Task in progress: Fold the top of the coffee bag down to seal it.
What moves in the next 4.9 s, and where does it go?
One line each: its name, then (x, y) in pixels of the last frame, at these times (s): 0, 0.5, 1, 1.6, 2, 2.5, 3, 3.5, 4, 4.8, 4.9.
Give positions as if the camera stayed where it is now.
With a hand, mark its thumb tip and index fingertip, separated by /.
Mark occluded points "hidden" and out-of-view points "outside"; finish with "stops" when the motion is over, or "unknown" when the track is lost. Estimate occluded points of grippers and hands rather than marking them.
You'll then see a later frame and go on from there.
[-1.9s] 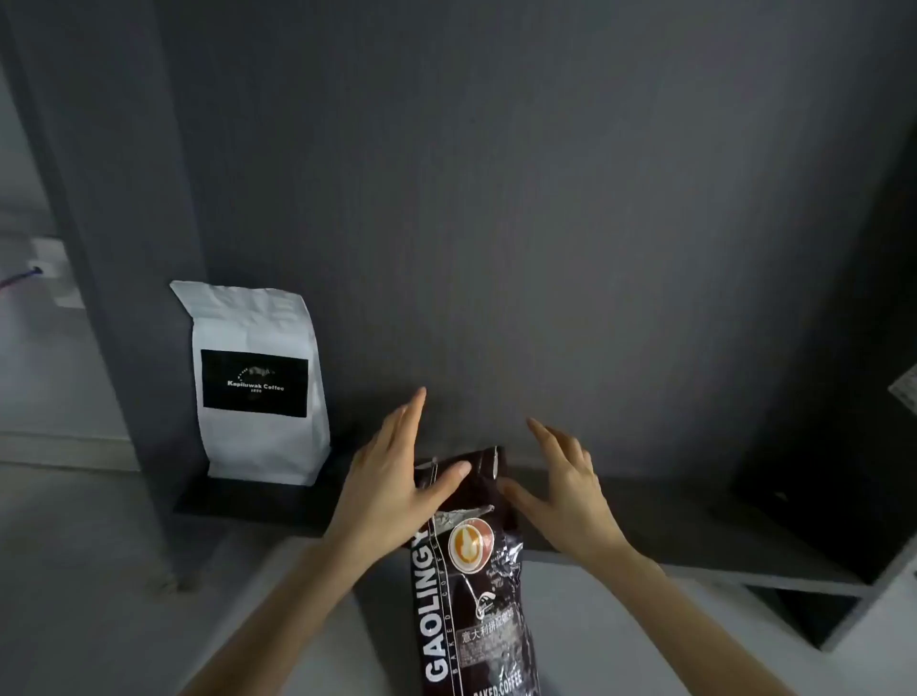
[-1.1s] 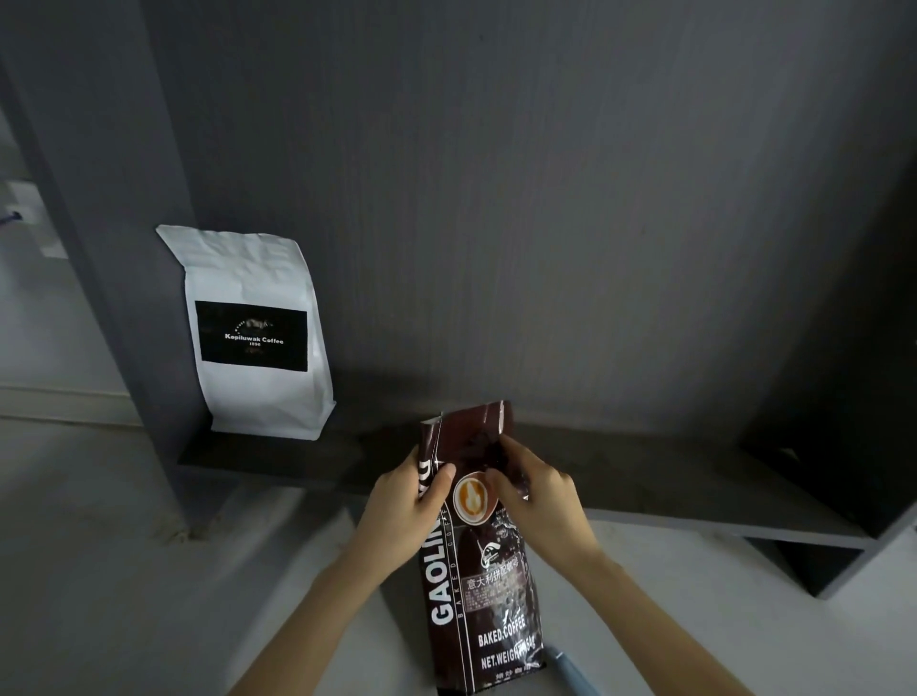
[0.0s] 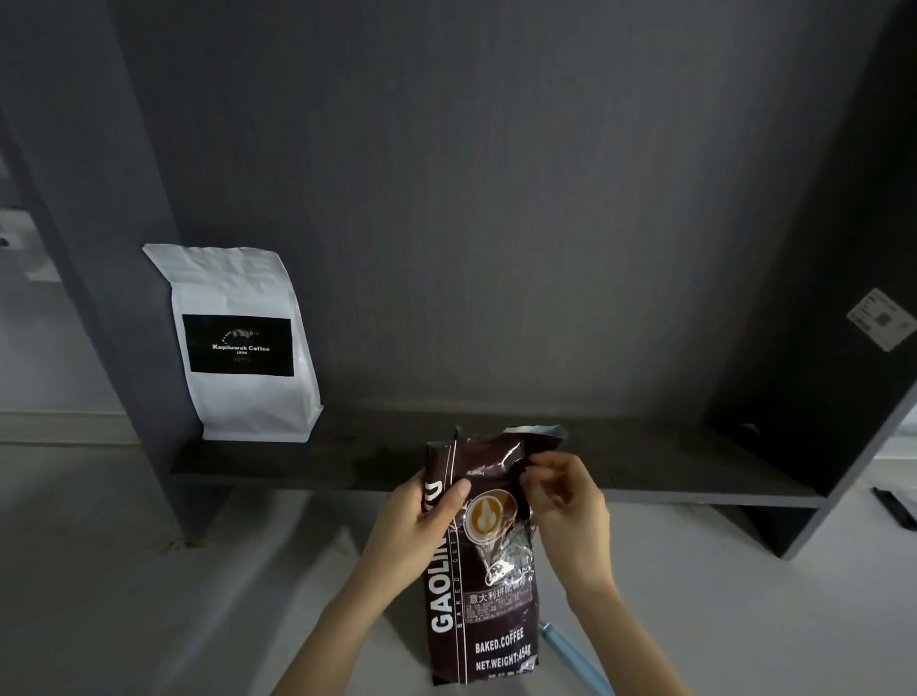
dark brown coffee bag: (483, 557) (493, 579) (493, 598) (484, 594) (493, 591) (492, 593) (491, 606) (487, 633) (486, 625) stops
left hand: (467, 480)/(475, 481) (480, 500)/(485, 500) (468, 495)/(474, 496) (471, 504)/(476, 490) (475, 510)/(477, 490) (438, 524)/(457, 509) (435, 548)/(447, 544) (404, 563)/(445, 578) (455, 603)/(439, 519) (449, 597)/(453, 579) (453, 588)/(453, 569)
right hand: (527, 476)/(531, 458) (556, 469)/(559, 457) (564, 492)/(558, 487) (559, 476)/(550, 476) (536, 531)/(581, 478) (543, 539)/(542, 541) (553, 547)/(552, 542) (570, 567)/(544, 585) (539, 586)/(538, 535) (534, 593)/(535, 590) (534, 602)/(531, 578)

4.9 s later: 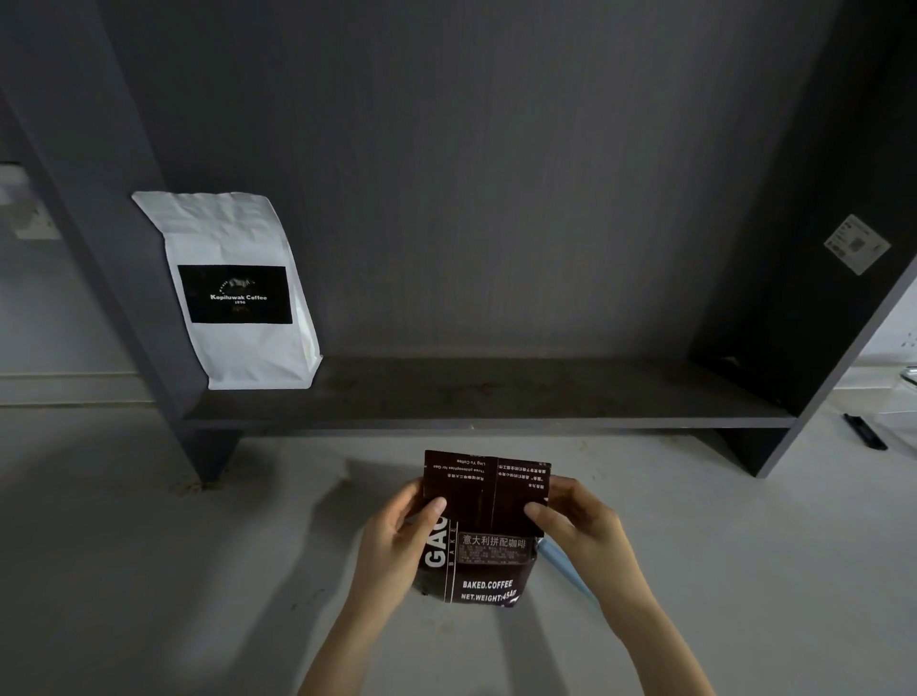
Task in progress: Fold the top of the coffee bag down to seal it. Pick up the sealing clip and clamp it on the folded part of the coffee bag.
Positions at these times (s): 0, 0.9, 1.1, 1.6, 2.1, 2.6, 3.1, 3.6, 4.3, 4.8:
light blue sealing clip: (567, 567) (567, 567) (567, 567) (580, 584) (611, 474) (510, 486) (519, 498) (517, 491) (565, 497) (588, 446)
left hand: (453, 499)/(453, 484) (446, 496)/(454, 491) (444, 495)/(450, 487) (442, 498)/(448, 485) (446, 468)/(437, 430) (453, 437)/(473, 430) (444, 431)/(465, 431) (435, 429)/(459, 432) (424, 425)/(446, 424) (448, 481)/(435, 426)
right hand: (527, 508)/(524, 489) (576, 527)/(563, 518) (579, 571)/(571, 545) (577, 587)/(568, 563) (582, 476)/(578, 448) (521, 475)/(499, 444) (508, 499)/(493, 454) (512, 495)/(488, 457) (567, 520)/(562, 504) (604, 465)/(607, 442)

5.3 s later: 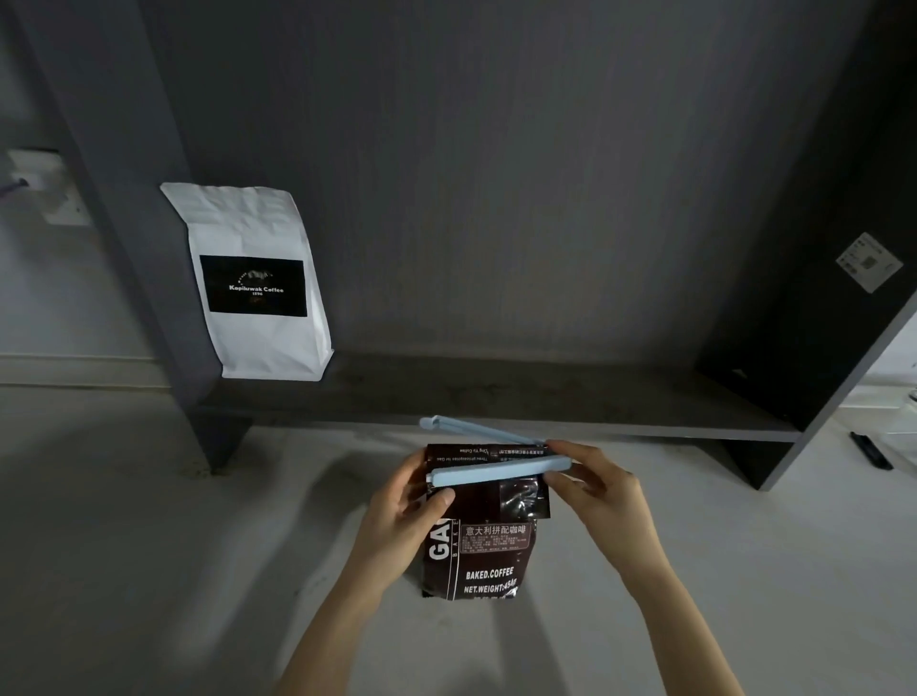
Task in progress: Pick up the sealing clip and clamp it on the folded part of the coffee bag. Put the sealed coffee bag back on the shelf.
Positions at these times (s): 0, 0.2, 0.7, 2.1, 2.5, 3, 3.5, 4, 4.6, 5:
light blue sealing clip: (496, 452) (494, 469) (481, 471) (476, 471) (476, 474) (475, 476) (474, 478) (476, 476) (470, 452) (480, 438)
left hand: (452, 493)/(447, 450) (452, 495)/(454, 459) (451, 495)/(456, 475) (438, 477)/(439, 459) (432, 480)/(437, 469) (432, 481)/(434, 468) (434, 477)/(433, 466) (433, 479)/(433, 451) (455, 548)/(449, 504) (460, 518)/(460, 503)
right hand: (546, 472)/(545, 444) (549, 464)/(539, 439) (540, 462)/(536, 445) (542, 471)/(540, 464) (542, 473)/(540, 466) (542, 473)/(539, 466) (542, 472)/(540, 466) (544, 475)/(540, 458) (512, 528)/(515, 501) (523, 511)/(520, 492)

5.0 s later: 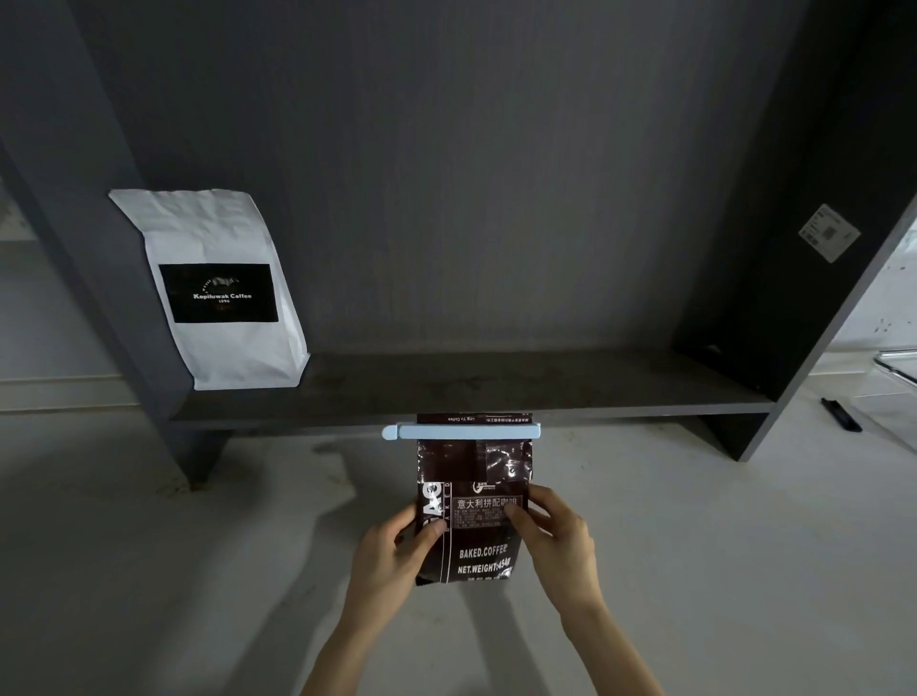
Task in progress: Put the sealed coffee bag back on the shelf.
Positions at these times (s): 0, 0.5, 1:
dark brown coffee bag: (471, 498) (448, 420) (390, 331)
light blue sealing clip: (463, 432) (433, 350) (372, 263)
left hand: (447, 514)/(447, 499) (418, 443)/(423, 424) (358, 355)/(356, 336)
right hand: (510, 502)/(506, 483) (489, 422)/(489, 400) (425, 332)/(427, 318)

